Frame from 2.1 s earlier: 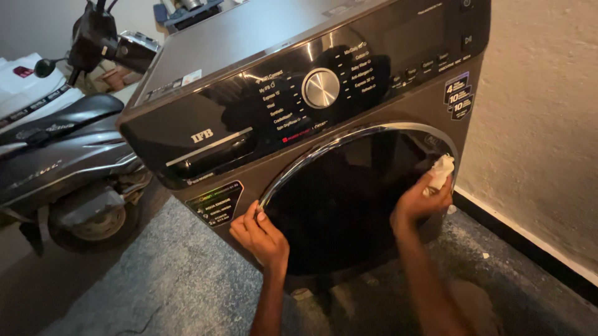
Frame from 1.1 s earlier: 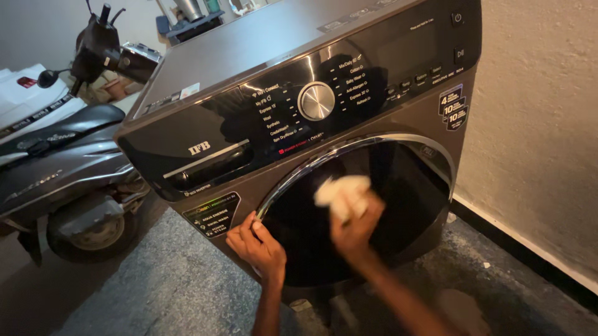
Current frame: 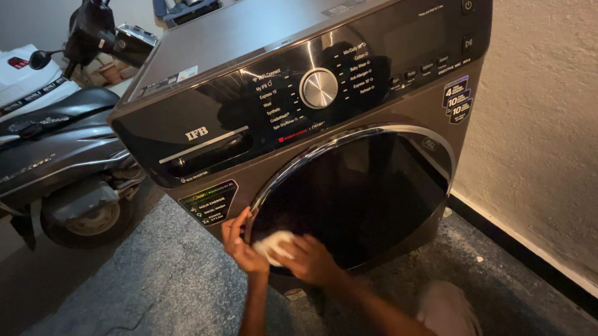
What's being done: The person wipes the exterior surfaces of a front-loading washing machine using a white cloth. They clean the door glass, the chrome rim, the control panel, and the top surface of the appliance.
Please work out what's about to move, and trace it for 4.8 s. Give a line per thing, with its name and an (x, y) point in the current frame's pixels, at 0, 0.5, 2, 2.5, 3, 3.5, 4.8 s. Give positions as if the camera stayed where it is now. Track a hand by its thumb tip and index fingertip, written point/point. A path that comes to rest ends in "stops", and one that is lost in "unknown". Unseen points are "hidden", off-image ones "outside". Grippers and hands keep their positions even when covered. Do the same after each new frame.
white cloth: (274, 246) (307, 200) (429, 162) (434, 204) (436, 202) (430, 197) (425, 212)
left hand: (236, 236)/(246, 210) (251, 216)/(248, 210) (252, 215)/(249, 210) (252, 213)/(250, 210) (253, 213)/(249, 208) (283, 196)/(263, 185) (323, 170)/(293, 155)
right hand: (281, 253)/(268, 244) (321, 211)/(310, 201) (417, 174)/(434, 170) (421, 192)/(430, 193) (428, 197)/(440, 198) (422, 192)/(431, 195) (419, 201)/(432, 202)

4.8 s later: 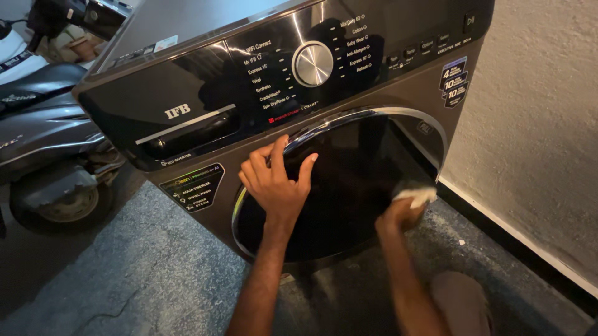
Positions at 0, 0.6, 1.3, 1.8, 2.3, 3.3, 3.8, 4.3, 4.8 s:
white cloth: (418, 196) (407, 210) (397, 222) (397, 199) (355, 161) (356, 239) (317, 190) (286, 238) (284, 271)
left hand: (315, 155)/(284, 139) (315, 156)/(283, 141) (316, 156)/(284, 139) (313, 156)/(281, 140) (311, 156)/(280, 140) (311, 158)/(280, 143) (308, 160)/(279, 142) (248, 243)/(228, 231) (224, 252)/(234, 243)
right hand: (412, 185)/(425, 185) (402, 200)/(411, 200) (396, 214)/(400, 215) (389, 207)/(394, 206) (356, 183)/(360, 177) (344, 244)/(353, 235) (307, 225)/(311, 200) (296, 250)/(286, 230) (283, 275)/(270, 262)

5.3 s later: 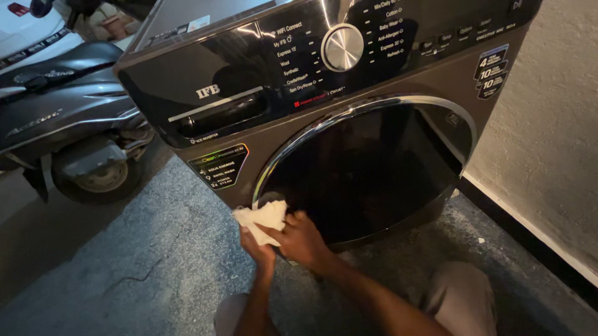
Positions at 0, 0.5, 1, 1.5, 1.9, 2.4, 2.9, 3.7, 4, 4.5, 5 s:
white cloth: (263, 221) (356, 137) (327, 154) (302, 136) (395, 91) (441, 87) (456, 94) (483, 124) (484, 132) (480, 162) (483, 156)
left hand: (245, 226)/(250, 217) (280, 213)/(254, 210) (295, 178)/(272, 169) (295, 187)/(267, 178) stops
right hand: (272, 235)/(257, 214) (336, 166)/(345, 134) (324, 178)/(317, 150) (307, 158)/(303, 132) (383, 105)/(393, 92) (429, 100)/(441, 90) (446, 101)/(452, 95) (478, 123)/(490, 118) (479, 132)/(491, 127) (489, 150)/(477, 157) (490, 148)/(476, 150)

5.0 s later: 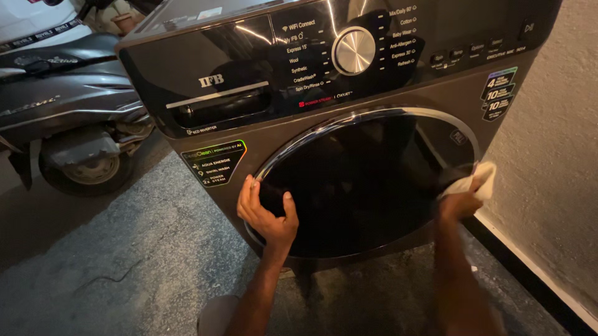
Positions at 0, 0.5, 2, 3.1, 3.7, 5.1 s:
white cloth: (477, 182) (428, 224) (244, 169) (419, 114) (433, 117) (465, 136)
left hand: (286, 193)/(256, 180) (274, 209)/(239, 201) (261, 203)/(234, 192) (291, 195)/(247, 178) stops
right hand: (484, 174)/(470, 176) (450, 218)/(440, 215) (250, 193)/(243, 163) (403, 128)/(416, 107) (423, 121)/(434, 107) (467, 125)/(466, 121)

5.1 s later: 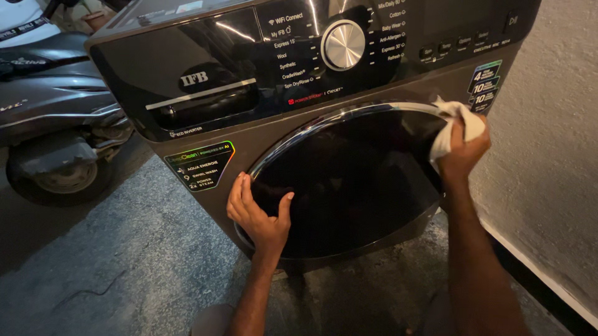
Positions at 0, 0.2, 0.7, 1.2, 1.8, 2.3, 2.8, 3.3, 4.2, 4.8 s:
white cloth: (458, 127) (465, 141) (451, 127) (462, 143) (461, 139) (462, 140) (461, 141) (468, 142) (467, 134) (465, 134)
right hand: (459, 116)/(459, 111) (467, 127)/(461, 123) (450, 118)/(454, 114) (464, 129)/(462, 123) (453, 125)/(454, 118) (454, 126)/(456, 122) (452, 127)/(454, 121) (470, 135)/(473, 132) (450, 127)/(457, 115) (449, 128)/(454, 117)

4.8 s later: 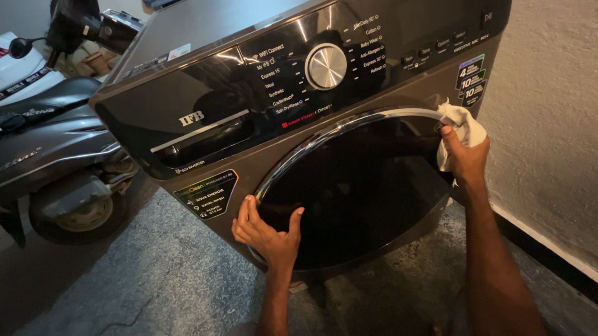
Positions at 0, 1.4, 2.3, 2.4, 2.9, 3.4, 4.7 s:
white cloth: (461, 130) (368, 122) (319, 143) (335, 133) (352, 126) (399, 114) (451, 135)
left hand: (302, 208)/(250, 197) (298, 205)/(249, 194) (295, 207)/(247, 196) (294, 208)/(247, 197) (292, 207)/(250, 195) (327, 185)/(285, 156) (368, 130)/(346, 112)
right hand: (443, 126)/(448, 114) (361, 129)/(367, 112) (315, 149)/(313, 132) (331, 141)/(330, 124) (345, 129)/(348, 115) (389, 109)/(398, 100) (447, 119)/(444, 118)

